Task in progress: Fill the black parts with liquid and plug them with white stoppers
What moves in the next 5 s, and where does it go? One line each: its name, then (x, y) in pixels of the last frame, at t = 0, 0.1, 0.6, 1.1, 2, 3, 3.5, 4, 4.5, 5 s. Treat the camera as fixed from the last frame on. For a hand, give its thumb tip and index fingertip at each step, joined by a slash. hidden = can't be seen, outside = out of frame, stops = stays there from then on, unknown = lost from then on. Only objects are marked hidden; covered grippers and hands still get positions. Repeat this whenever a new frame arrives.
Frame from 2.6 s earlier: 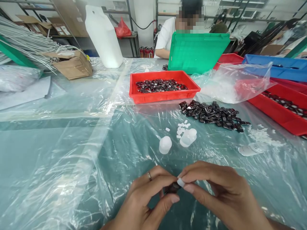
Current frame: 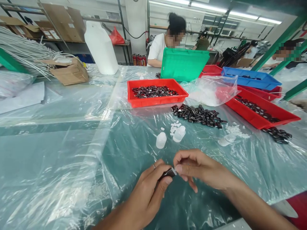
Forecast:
small black plastic part: (168, 173) (169, 175) (168, 177) (170, 181) (168, 178) (152, 78) hidden hidden hidden hidden
small black plastic part: hidden hidden hidden hidden hidden hidden hidden (224, 201) (181, 167) (171, 157)
small white stopper: (175, 171) (175, 173) (174, 176) (175, 180) (174, 177) hidden hidden hidden hidden hidden
left hand: (170, 176)/(176, 182) (170, 176)/(178, 184) (173, 180)/(181, 186) (172, 182)/(181, 189) (173, 180)/(182, 187) (161, 80)/(155, 75) unknown
right hand: (173, 170)/(177, 174) (174, 168)/(177, 175) (173, 175)/(177, 179) (173, 185)/(182, 184) (175, 176)/(181, 186) (288, 208)/(283, 219) (288, 131)/(288, 130) (231, 207)/(216, 200) (183, 166)/(180, 167) (178, 132)/(178, 128)

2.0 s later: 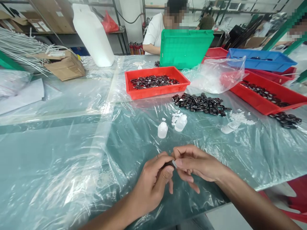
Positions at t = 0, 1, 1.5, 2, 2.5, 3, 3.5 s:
clear plastic squeeze bottle: (181, 123) (181, 123) (181, 123) (181, 123) (181, 123) (179, 122) (191, 137)
small black plastic part: (169, 164) (149, 64) hidden hidden hidden hidden hidden
small black plastic part: hidden hidden hidden (224, 183) (182, 154) (171, 145) (167, 140)
left hand: (174, 167)/(183, 172) (159, 66)/(152, 60) unknown
right hand: (176, 163)/(182, 171) (289, 188)/(283, 198) (297, 115)/(298, 113) (231, 189)/(217, 183) (183, 153)/(181, 154) (178, 121)/(179, 117) (188, 144)/(184, 129)

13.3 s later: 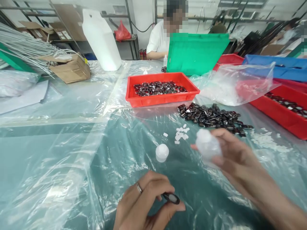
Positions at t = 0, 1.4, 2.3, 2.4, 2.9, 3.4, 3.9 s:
clear plastic squeeze bottle: (209, 147) (180, 161) stops
small black plastic part: (172, 198) outside (190, 226) (191, 228) (190, 228) (184, 216) (179, 207)
small white stopper: hidden (209, 158) (202, 216) (202, 215) (211, 183) (192, 220) (185, 205)
left hand: (173, 191)/(173, 196) outside (183, 222)/(197, 215) (184, 225)/(198, 219) (182, 220)/(199, 215) (186, 220)/(194, 211) (181, 209)/(190, 210)
right hand: (208, 154)/(207, 137) (214, 160)/(207, 156) (206, 211)/(203, 217) (205, 211)/(204, 217) (213, 188)/(218, 190) (207, 223)/(200, 226) (203, 213)/(185, 211)

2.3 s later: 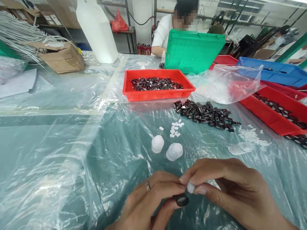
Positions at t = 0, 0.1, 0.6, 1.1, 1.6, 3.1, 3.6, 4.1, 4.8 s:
clear plastic squeeze bottle: (175, 151) (175, 151) (175, 151) (175, 151) (175, 151) (175, 151) (175, 151) (175, 151) (180, 144)
small black plastic part: (181, 199) (181, 201) (180, 201) (176, 193) (172, 187) hidden hidden hidden hidden
small black plastic part: hidden hidden hidden hidden hidden hidden outside hidden (130, 165)
small white stopper: (190, 188) (191, 187) (200, 164) (182, 192) (177, 182) hidden hidden hidden hidden
left hand: (175, 197)/(187, 191) (175, 200)/(188, 193) (174, 196)/(188, 189) (177, 197)/(185, 188) (174, 189)/(181, 188) (166, 67)/(163, 63) unknown
right hand: (194, 186)/(191, 187) (193, 186)/(192, 187) (201, 168)/(205, 168) (195, 194)/(188, 195) (192, 188)/(177, 186) outside outside unknown

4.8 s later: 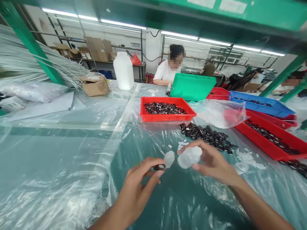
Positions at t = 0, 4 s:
small black plastic part: (159, 167) (169, 180)
left hand: (160, 173)/(168, 164) (166, 184)/(172, 177)

